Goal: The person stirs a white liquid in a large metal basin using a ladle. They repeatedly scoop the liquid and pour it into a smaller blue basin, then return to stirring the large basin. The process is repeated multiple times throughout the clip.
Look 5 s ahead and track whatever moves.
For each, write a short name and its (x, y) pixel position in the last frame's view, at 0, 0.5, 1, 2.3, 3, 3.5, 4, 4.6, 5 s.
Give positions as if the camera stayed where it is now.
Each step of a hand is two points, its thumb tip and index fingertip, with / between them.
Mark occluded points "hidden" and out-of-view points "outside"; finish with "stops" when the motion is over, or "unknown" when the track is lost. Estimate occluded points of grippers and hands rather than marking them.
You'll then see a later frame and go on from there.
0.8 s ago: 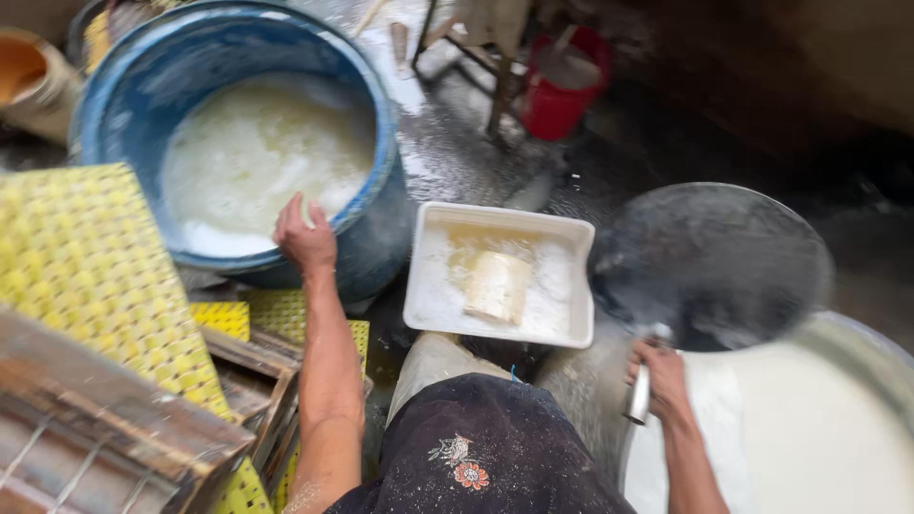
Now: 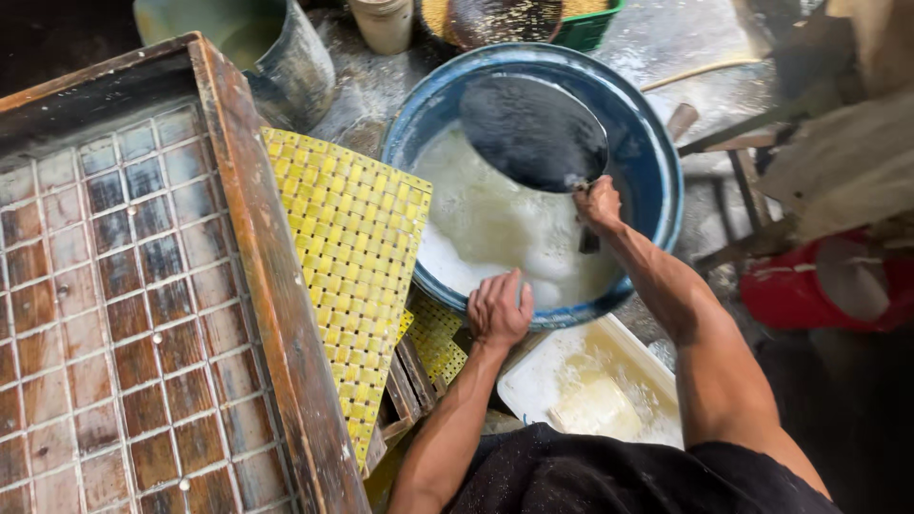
large round metal ladle: (536, 137) (494, 183) (485, 165) outside outside outside outside outside (583, 176)
left hand: (525, 287)/(515, 270) (517, 273)/(508, 258) (518, 281)/(511, 275) outside outside outside outside (574, 344)/(568, 320) (552, 296)/(541, 283)
right hand: (577, 191)/(593, 193) (507, 236)/(509, 240) (493, 231)/(493, 229) outside outside outside outside (714, 513)/outside (598, 276)/(601, 287)

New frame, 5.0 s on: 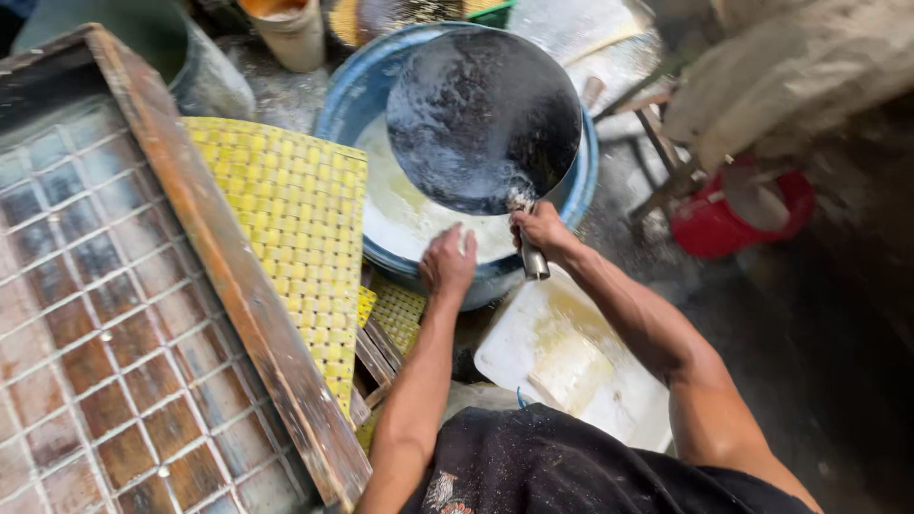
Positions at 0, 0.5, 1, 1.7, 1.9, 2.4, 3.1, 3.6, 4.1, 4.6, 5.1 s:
large round metal ladle: (483, 126) (462, 127) (419, 146) (579, 199) (669, 292) outside outside outside outside outside outside
left hand: (471, 234)/(461, 226) (443, 215)/(436, 207) (430, 211)/(427, 216) (464, 250)/(460, 255) (467, 254)/(464, 260) (612, 411)/(619, 386) outside outside outside outside outside
right hand: (512, 216)/(517, 225) (484, 169)/(491, 171) (425, 193)/(426, 195) (593, 284)/(592, 290) (664, 387)/(661, 394) outside outside outside outside outside outside

